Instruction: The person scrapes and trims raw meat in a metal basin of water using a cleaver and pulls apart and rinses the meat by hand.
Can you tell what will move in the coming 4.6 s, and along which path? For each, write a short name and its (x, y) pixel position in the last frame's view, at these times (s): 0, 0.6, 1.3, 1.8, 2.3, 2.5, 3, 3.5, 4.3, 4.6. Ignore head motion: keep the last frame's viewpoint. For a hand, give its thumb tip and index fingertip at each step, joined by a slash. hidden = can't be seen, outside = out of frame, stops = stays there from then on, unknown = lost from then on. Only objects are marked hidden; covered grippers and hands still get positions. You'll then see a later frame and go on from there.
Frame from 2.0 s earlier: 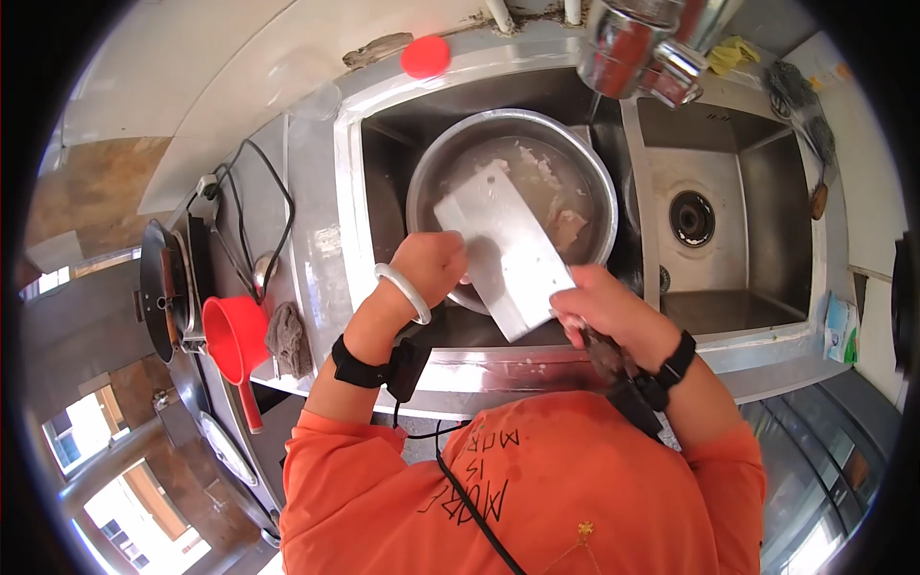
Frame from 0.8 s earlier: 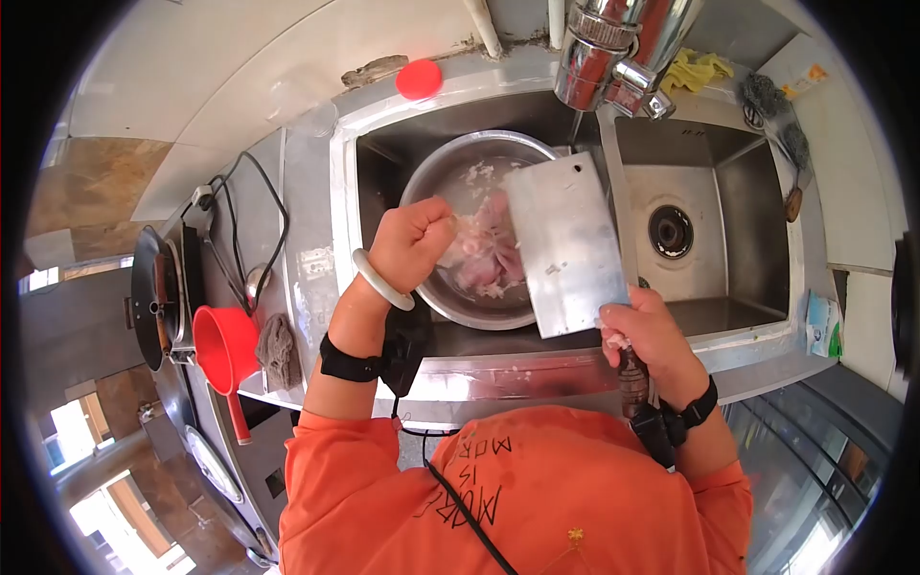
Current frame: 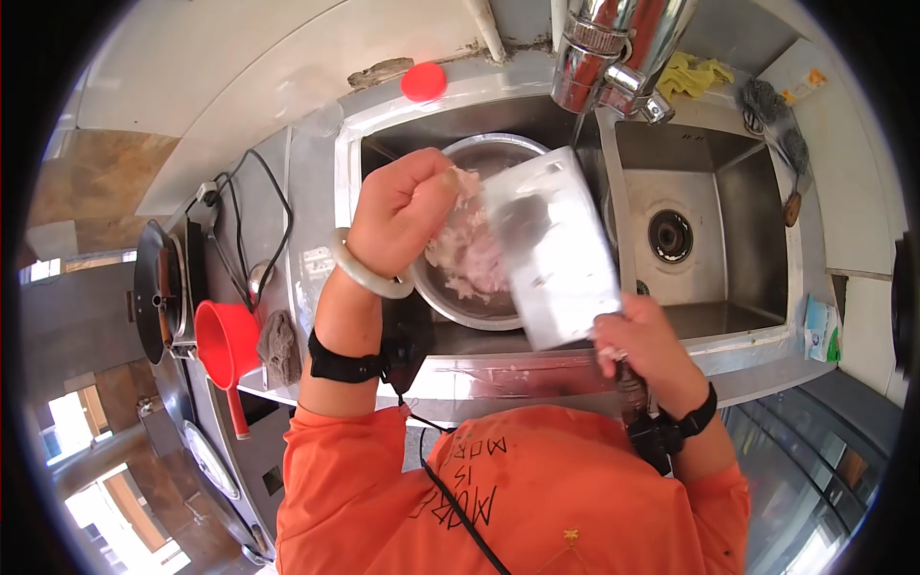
steel cleaver with brown handle: (558, 259) (661, 262) (615, 254) (580, 245) (494, 258) (485, 259) (479, 271) (477, 262) (481, 268) (594, 261)
large piece of raw pink meat: (469, 241) (501, 252) (502, 248) (501, 247) (510, 237) (501, 234) hidden hidden hidden (478, 255)
left hand: (450, 180)/(460, 200) (457, 211)/(456, 200) (474, 244)/(472, 240) (467, 254)/(466, 253) (444, 260)/(445, 262) (442, 257)/(441, 259) (419, 262)/(418, 264) (422, 261)/(422, 265) (437, 225)/(436, 234) (430, 219)/(425, 223)
right hand: (597, 331)/(595, 337) (670, 326)/(667, 329) (637, 322)/(626, 311) (610, 301)/(600, 295) (529, 283)/(526, 288) (523, 286)/(518, 291) (518, 299)/(518, 305) (520, 308)/(513, 313) (522, 313)/(520, 317) (614, 322)/(610, 322)

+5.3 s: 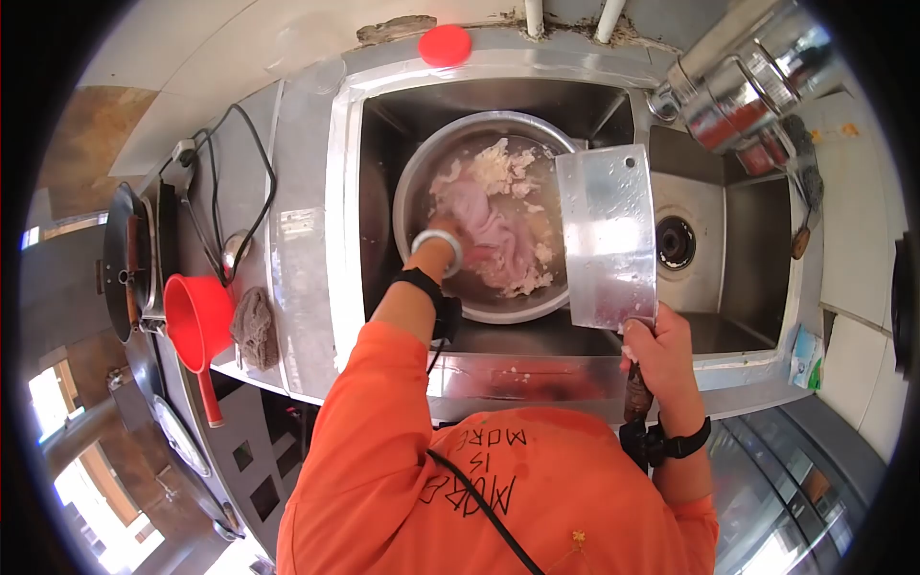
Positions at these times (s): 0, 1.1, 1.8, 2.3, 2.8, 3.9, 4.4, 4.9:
steel cleaver with brown handle: (609, 249) (508, 252) (616, 236) (457, 295) (416, 302) (599, 240) (725, 256) (706, 228)
large piece of raw pink meat: (489, 230) hidden (534, 309) (534, 309) (534, 309) (534, 309) (514, 214) (500, 265)
left hand: (479, 252)/(457, 237) (454, 248)/(449, 250) (471, 227)/(460, 209) (474, 286)/(486, 252) (424, 288)/(438, 257) (415, 187)/(427, 183) (521, 241)/(502, 233) (491, 256)/(524, 246)
right hand: (631, 323)/(623, 319) (533, 302)/(530, 305) (642, 318)/(646, 305) (573, 318)/(578, 296) (565, 262)/(572, 259) (662, 351)/(674, 328) (734, 326)/(746, 322) (695, 292)/(711, 264)

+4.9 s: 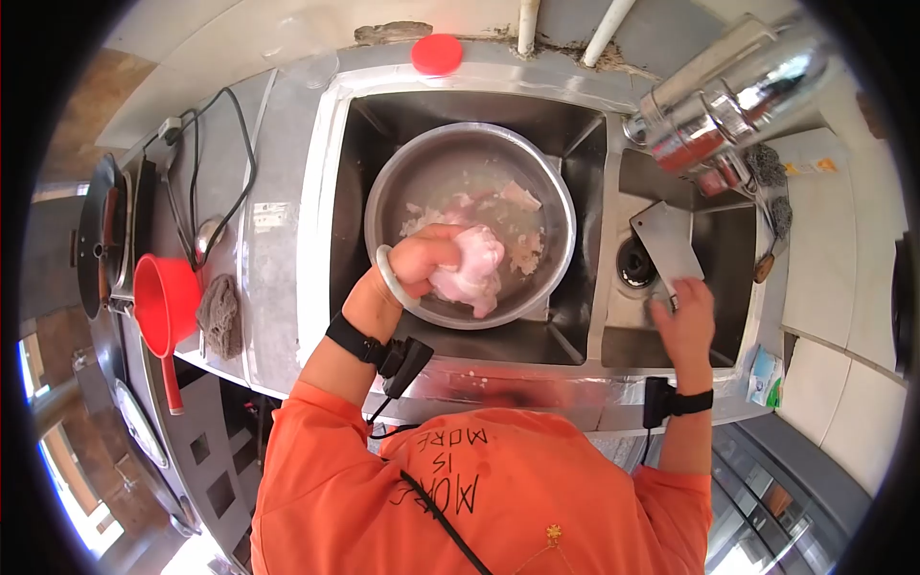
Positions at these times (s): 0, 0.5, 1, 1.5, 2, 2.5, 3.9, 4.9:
steel cleaver with brown handle: (668, 249) (640, 268) stops
large piece of raw pink meat: (467, 267) (451, 278) (522, 279) (530, 294) (524, 308) (546, 304) (629, 307) (499, 377)
left hand: (459, 261)/(490, 253) (395, 254)/(450, 217) (478, 246)/(482, 230) (506, 274)/(508, 271) (478, 228)/(479, 218) (500, 256)/(510, 248) (483, 241)/(477, 231) (518, 348)/(546, 327)
right hand: (654, 308)/(671, 282) (532, 278)/(527, 265) (560, 269)/(556, 231) (568, 285)/(558, 245) (566, 307)/(559, 278) (593, 300)/(585, 263) (691, 311)/(683, 267) (540, 351)/(546, 326)

